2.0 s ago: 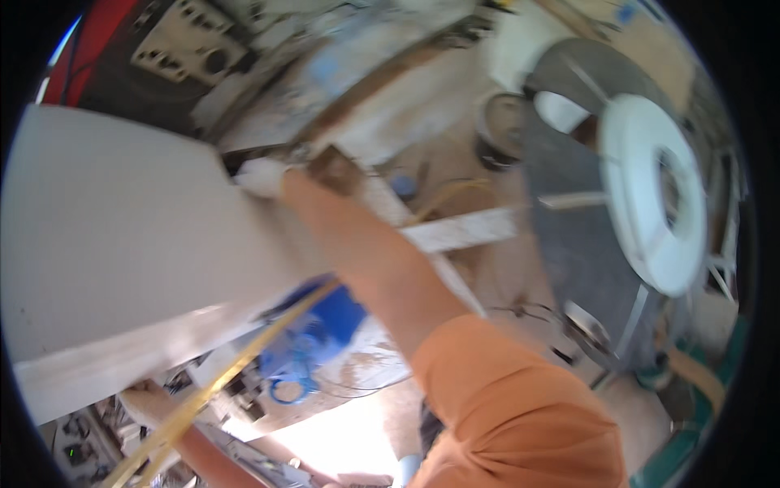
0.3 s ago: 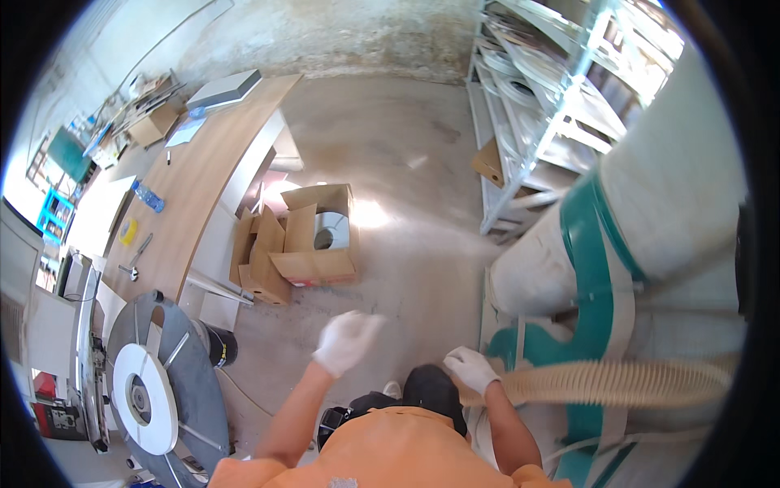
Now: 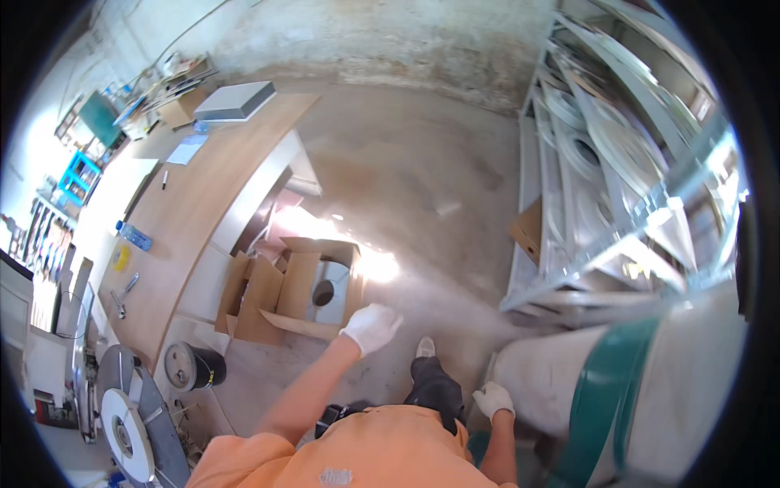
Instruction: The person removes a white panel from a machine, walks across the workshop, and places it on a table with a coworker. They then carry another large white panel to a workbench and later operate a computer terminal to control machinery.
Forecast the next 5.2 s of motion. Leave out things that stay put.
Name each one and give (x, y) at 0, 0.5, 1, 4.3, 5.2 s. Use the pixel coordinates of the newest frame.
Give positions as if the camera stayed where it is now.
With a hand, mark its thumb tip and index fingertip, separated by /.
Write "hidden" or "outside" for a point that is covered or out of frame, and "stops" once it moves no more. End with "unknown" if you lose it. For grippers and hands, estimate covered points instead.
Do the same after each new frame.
left hand: (402, 319)/(386, 329) (358, 196)/(349, 208) (370, 59)/(364, 69) (75, 221)/(74, 225) (67, 230)/(65, 233)
right hand: (477, 388)/(484, 387) (443, 183)/(446, 184) (461, 175)/(461, 179) unknown

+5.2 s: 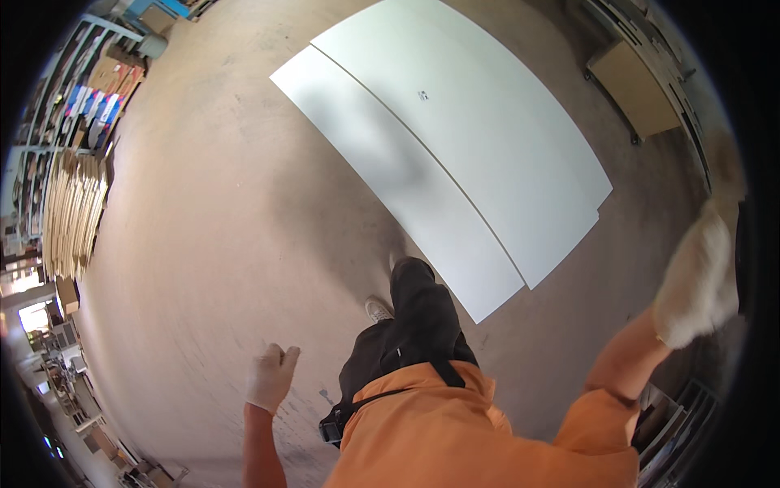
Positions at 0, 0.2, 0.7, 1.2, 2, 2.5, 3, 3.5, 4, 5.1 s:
left hand: (294, 352)/(285, 367) (284, 306)/(274, 321) (307, 234)/(306, 238) (315, 205)/(310, 217) (190, 326)/(197, 333) (165, 400)/(176, 404) (250, 437)/(253, 434) (161, 437)/(166, 438) (155, 429)/(159, 429) (144, 441)/(144, 440)

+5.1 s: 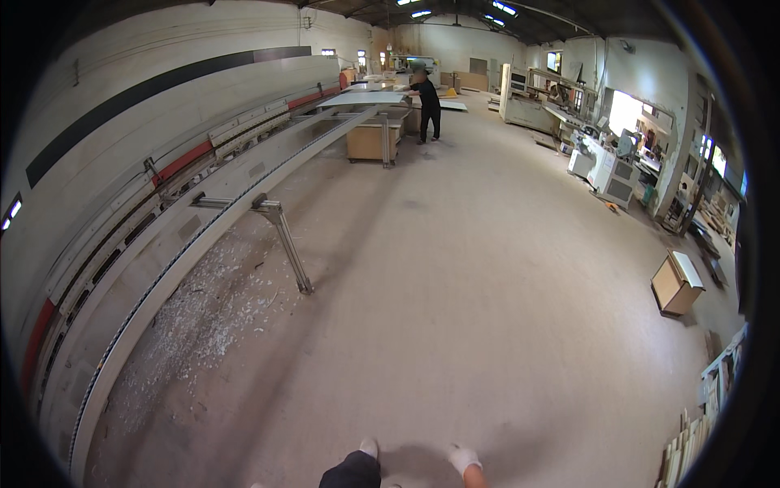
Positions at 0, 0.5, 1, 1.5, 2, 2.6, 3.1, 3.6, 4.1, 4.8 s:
large white panel: (364, 98) (364, 98) (364, 98) (364, 98) (364, 98) (364, 98) (364, 98) (321, 116) (289, 134) (221, 171)
left hand: outside (353, 316)/(348, 319) (428, 184)/(423, 196) (456, 126)/(453, 132) (438, 113)/(435, 117) (420, 104)/(418, 106) (395, 104)/(395, 105) (414, 121)/(420, 122) (425, 197)/(431, 203) (426, 305)/(431, 307)
right hand: (446, 448)/(452, 449) (459, 383)/(460, 391) (461, 271)/(462, 275) (398, 150)/(396, 155) (395, 114)/(393, 116) (370, 117)/(373, 118) (370, 110)/(367, 111) (342, 127)/(336, 125) (306, 148)/(297, 145) (232, 203)/(216, 202)

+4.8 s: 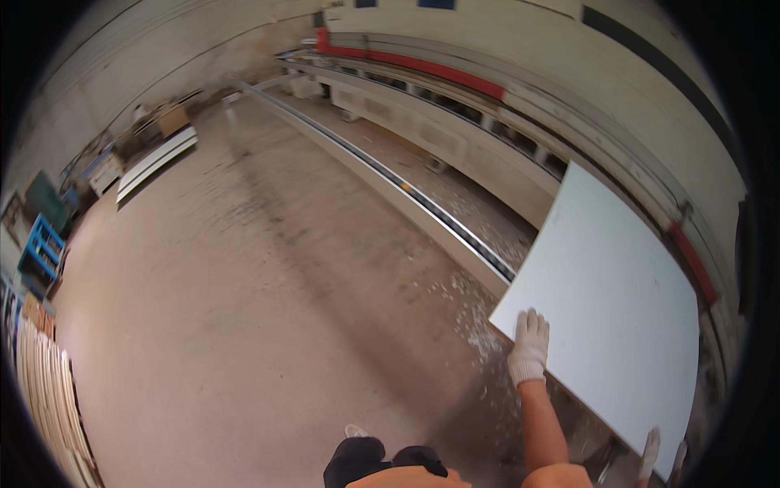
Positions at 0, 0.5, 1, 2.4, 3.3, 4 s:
large white panel: (615, 305) (513, 197) (408, 137) (294, 89) (272, 81) (269, 76)
left hand: outside (262, 295)/(259, 308) (198, 277)/(196, 286) (179, 181)/(177, 185) (179, 148)/(179, 150) (207, 104)/(204, 106)
right hand: (522, 340)/(524, 312) (424, 236)/(424, 210) (325, 152)/(329, 142) (255, 106)/(257, 100) (239, 95)/(242, 89) (237, 85)/(241, 84)

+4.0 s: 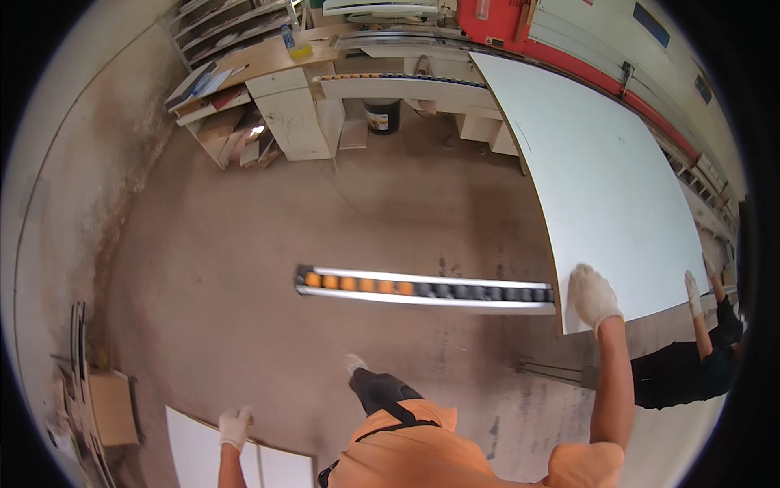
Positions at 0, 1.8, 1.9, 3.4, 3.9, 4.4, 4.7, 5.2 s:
large white panel: (609, 189) (390, 64) (390, 64) (307, 72) (300, 73) (289, 79) (280, 83) (262, 101)
left hand: (250, 413)/(251, 425) (356, 50)/(356, 62) (356, 50)/(352, 62) (285, 66)/(282, 72) (277, 67)/(273, 72) (246, 77)/(242, 80) (234, 83)/(230, 88) (216, 96)/(214, 100)
right hand: (577, 291)/(577, 273) (313, 161)/(321, 182) (316, 155)/(329, 171) (219, 158)/(230, 162) (208, 161)/(221, 165) (184, 176)/(198, 186) (173, 186)/(189, 196) (144, 266)/(163, 276)

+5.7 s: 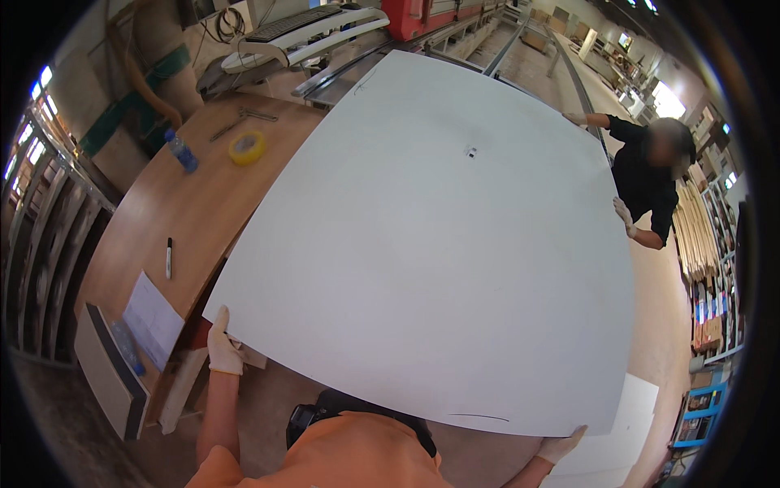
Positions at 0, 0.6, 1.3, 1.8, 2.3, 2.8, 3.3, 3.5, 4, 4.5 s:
large white panel: (433, 238) (403, 226) (399, 221) (400, 210) (395, 211) (389, 205) (389, 183) (397, 169) (410, 156) (403, 157)
left hand: (223, 307)/(231, 313) (197, 271)/(208, 270) (189, 251)/(200, 250) (215, 263)/(223, 260) (220, 259)/(227, 261) (215, 259)/(224, 261) (226, 232)/(238, 234) (240, 210)/(250, 212) (253, 191)/(260, 194) (251, 192)/(259, 194)
right hand: (588, 425)/(583, 411) (585, 436)/(583, 427) (579, 440)/(572, 431) (573, 426)/(563, 413) (565, 426)/(555, 413) (558, 427)/(551, 416) (565, 402)/(558, 400) (568, 382)/(561, 383) (572, 361)/(561, 360) (567, 360)/(563, 361)

